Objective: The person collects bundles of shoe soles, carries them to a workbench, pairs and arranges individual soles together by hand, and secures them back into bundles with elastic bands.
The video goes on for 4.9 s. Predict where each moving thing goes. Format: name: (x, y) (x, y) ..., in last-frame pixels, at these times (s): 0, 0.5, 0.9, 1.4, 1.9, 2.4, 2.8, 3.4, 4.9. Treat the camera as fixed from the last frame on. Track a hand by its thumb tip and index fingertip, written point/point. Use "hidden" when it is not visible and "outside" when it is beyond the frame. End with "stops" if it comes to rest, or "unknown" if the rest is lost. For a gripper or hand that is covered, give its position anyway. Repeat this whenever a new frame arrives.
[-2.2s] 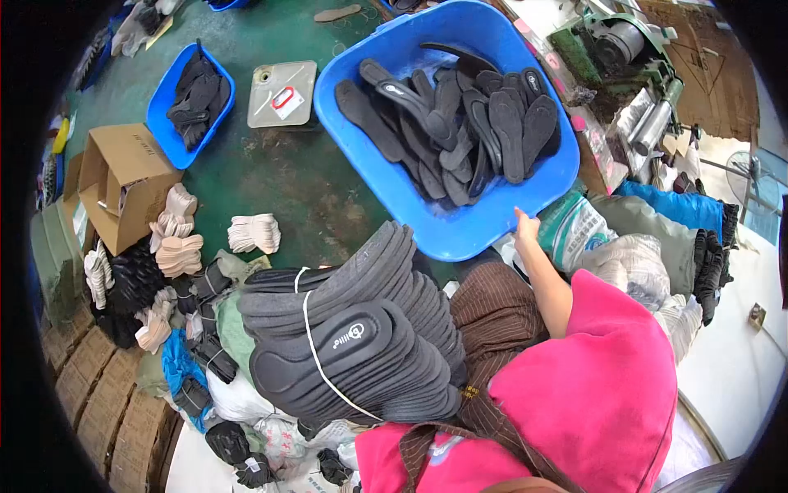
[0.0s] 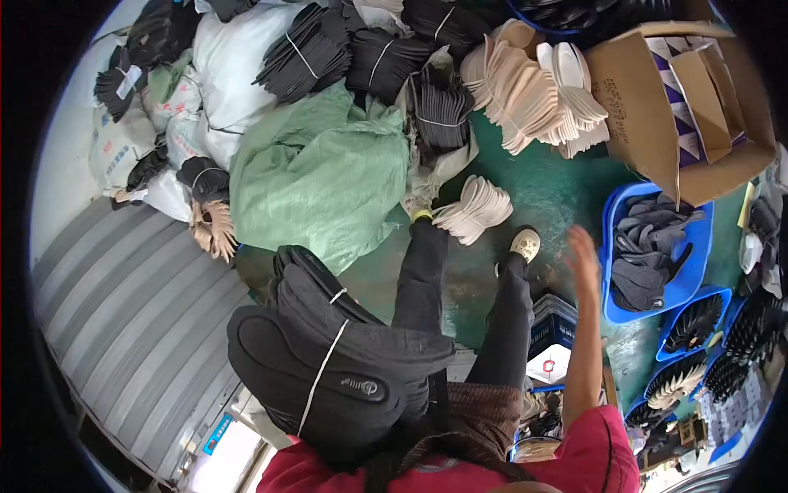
tied bundle of grey insoles: hidden (294, 260) (518, 94) (491, 21) stops
tied bundle of black insoles: (305, 52) (305, 52) (305, 52) (305, 52) (314, 64) (327, 81) (331, 94) (334, 103) (286, 215)
right hand: (574, 249)/(570, 240) (294, 263)/(312, 193) (532, 63)/(540, 49) (332, 18)/(316, 7) unknown

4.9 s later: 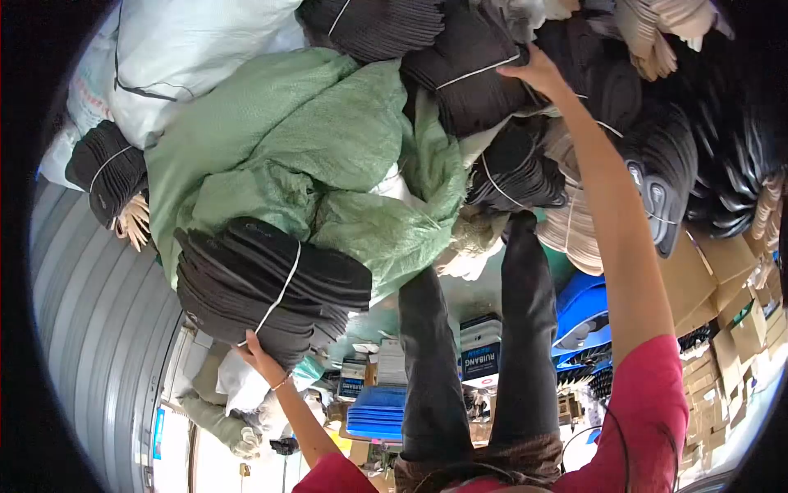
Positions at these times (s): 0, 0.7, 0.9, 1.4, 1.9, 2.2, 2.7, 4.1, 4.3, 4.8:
tied bundle of black insoles: (271, 286) (270, 287) (270, 286) (266, 287) (267, 288) (270, 284) (275, 280) outside outside (327, 489)
tied bundle of dark grey insoles: (470, 71) (478, 95) (494, 123) (472, 162) (472, 158) (466, 154) (452, 169) outside outside (260, 490)
left hand: (244, 330)/(233, 336) (234, 331)/(237, 323) (235, 331)/(235, 322) (233, 335)/(234, 324) (232, 336)/(235, 325) (235, 332)/(235, 324) (242, 319)/(253, 306) outside outside (359, 486)/(356, 478)
right hand: (497, 70)/(522, 43) (499, 116)/(523, 94) (490, 168)/(519, 147) (483, 224)/(499, 202) (468, 221)/(491, 193) (504, 149)/(507, 170) (479, 162)/(483, 181) outside outside (246, 492)/(254, 487)

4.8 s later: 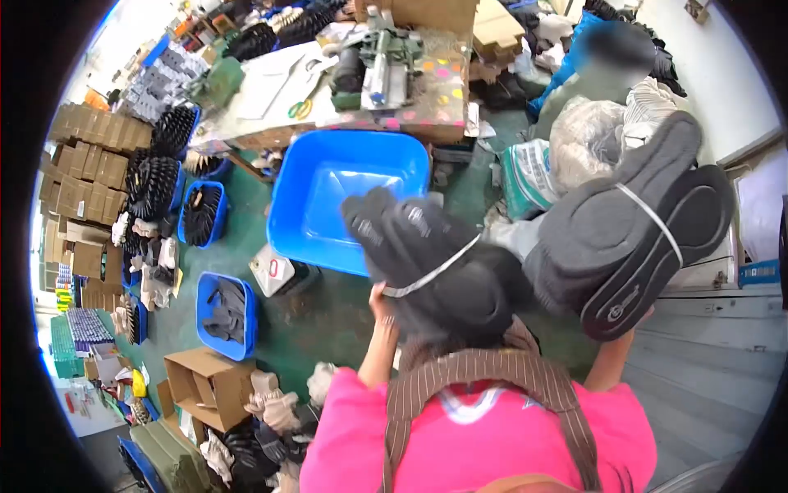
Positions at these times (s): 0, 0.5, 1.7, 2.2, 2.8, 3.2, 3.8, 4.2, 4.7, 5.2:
tied bundle of black insoles: (437, 271) (506, 74) (434, 34) stops
tied bundle of dark grey insoles: (634, 232) (657, 130) (452, 64) (450, 61) (451, 58) (456, 73) (450, 67) stops
loose stack of black insoles: hidden hidden hidden hidden (440, 39) (434, 24) outside outside outside (373, 3)
left hand: (377, 283)/(387, 273) (480, 76)/(489, 76) (453, 79)/(453, 95) (449, 64)/(425, 82) (453, 64)/(447, 60) (457, 63)/(452, 63) (442, 7)/(437, 2) outside outside (379, 8)/(380, 12)
right hand: (632, 300)/(626, 264) (646, 173)/(637, 150) (466, 46)/(447, 35) (453, 58)/(442, 32) (449, 51)/(450, 26) (445, 38)/(447, 12) outside outside outside outside

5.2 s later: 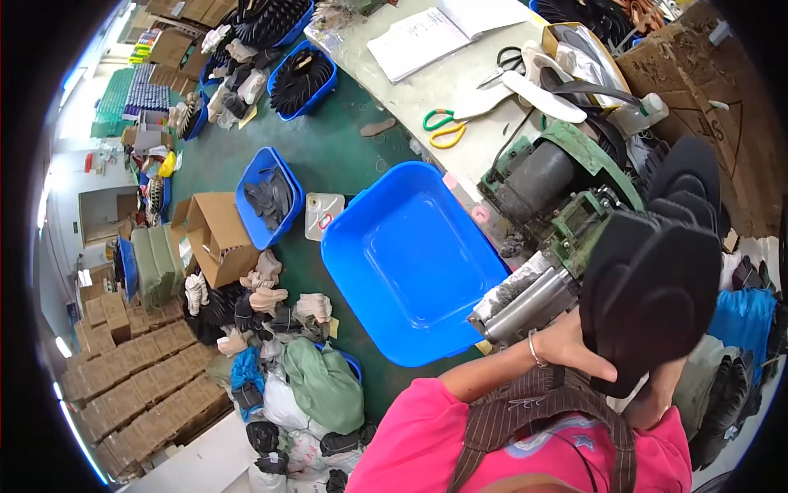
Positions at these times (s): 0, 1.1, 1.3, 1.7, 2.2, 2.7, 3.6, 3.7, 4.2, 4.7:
loose stack of black insoles: (653, 277) (539, 411) (540, 428) (517, 432) (528, 421) (534, 425) (525, 410) (522, 410) (528, 407) (523, 404)
single black insole: hidden hidden hidden (562, 382) (504, 330) hidden hidden hidden hidden hidden
single black insole: hidden hidden hidden hidden hidden hidden (547, 337) (532, 346) hidden hidden
left hand: (604, 379)/(630, 306) (532, 447)/(531, 398) (539, 462)/(534, 424) (514, 458)/(507, 429) (521, 443)/(521, 412) (536, 448)/(531, 415) (522, 433)/(516, 405) (519, 431)/(510, 404) (524, 427)/(516, 401) (516, 423)/(511, 400)
right hand: (664, 313)/(687, 263) (595, 371)/(581, 362) (578, 393)/(573, 384) (567, 368)/(557, 361) (547, 393)/(533, 392) (562, 331)/(563, 335) (557, 331)/(555, 337) (549, 373)/(545, 372) (555, 384)/(544, 386) (552, 381)/(542, 387)

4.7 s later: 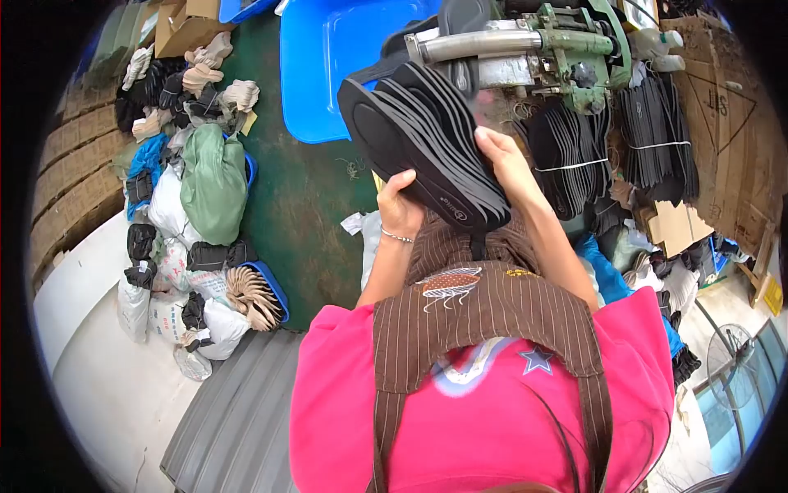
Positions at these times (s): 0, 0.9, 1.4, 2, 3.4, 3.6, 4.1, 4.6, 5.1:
loose stack of black insoles: (425, 148) (428, 143) (429, 141) (396, 142) (392, 147) (381, 159) (384, 166) (398, 167) (418, 153)
single black insole: hidden (490, 107) (440, 16) hidden hidden hidden hidden hidden hidden
small bunch of black insoles: hidden hidden hidden (449, 120) (493, 137) (495, 134) (493, 97) (500, 89) (460, 33)
left hand: (406, 172)/(410, 144) (426, 177)/(416, 139) (439, 171)/(419, 139) (426, 167)/(417, 139) (403, 146)/(407, 128) (362, 155)/(384, 133) (358, 179)/(395, 146) (386, 182)/(408, 152) (433, 169)/(426, 147)
right hand: (478, 127)/(459, 139) (510, 113)/(492, 118) (488, 95)/(475, 99) (451, 162)/(455, 144) (503, 160)/(511, 150) (501, 150)/(509, 148) (491, 114)/(501, 99) (499, 104)/(503, 90) (450, 151)/(445, 155)

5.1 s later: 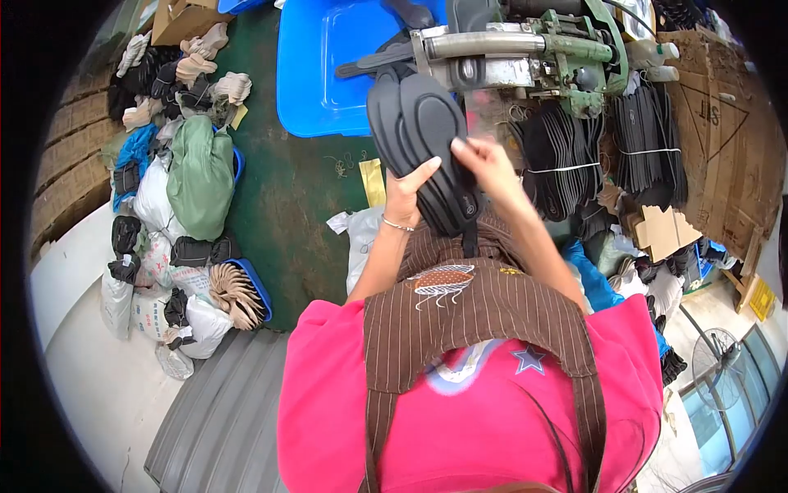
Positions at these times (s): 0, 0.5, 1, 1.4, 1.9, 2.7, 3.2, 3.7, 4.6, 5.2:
large blue plastic tub: (357, 52) (357, 52) (357, 52) (357, 52) (362, 73) (350, 45) stops
loose stack of black insoles: (421, 145) (411, 140) (433, 135) (361, 168) (324, 221) (320, 180) (317, 156) (307, 148) (356, 149) (358, 157)
single black insole: hidden (459, 131) (447, 8) hidden hidden hidden hidden hidden hidden hidden
single black insole: hidden hidden hidden (474, 52) (407, 62) hidden hidden hidden hidden hidden
single black insole: hidden hidden hidden hidden hidden (355, 55) (336, 73) (339, 77) hidden hidden
left hand: (436, 162)/(428, 140) (440, 150)/(430, 141) (456, 151)/(435, 141) (368, 153)/(374, 155) (315, 210)/(325, 209) (314, 166)/(321, 163) (345, 146)/(328, 135) (349, 150)/(329, 141) (366, 168)/(361, 142) (349, 155)/(361, 135)
right hand: (453, 145)/(447, 149) (468, 149)/(475, 152) (461, 159)/(463, 155) (486, 88)/(469, 96) (405, 96)/(423, 93) (370, 65)/(377, 81) (348, 103)/(348, 95) (359, 85)/(354, 91) (390, 121)/(403, 124) (406, 135)/(415, 126)

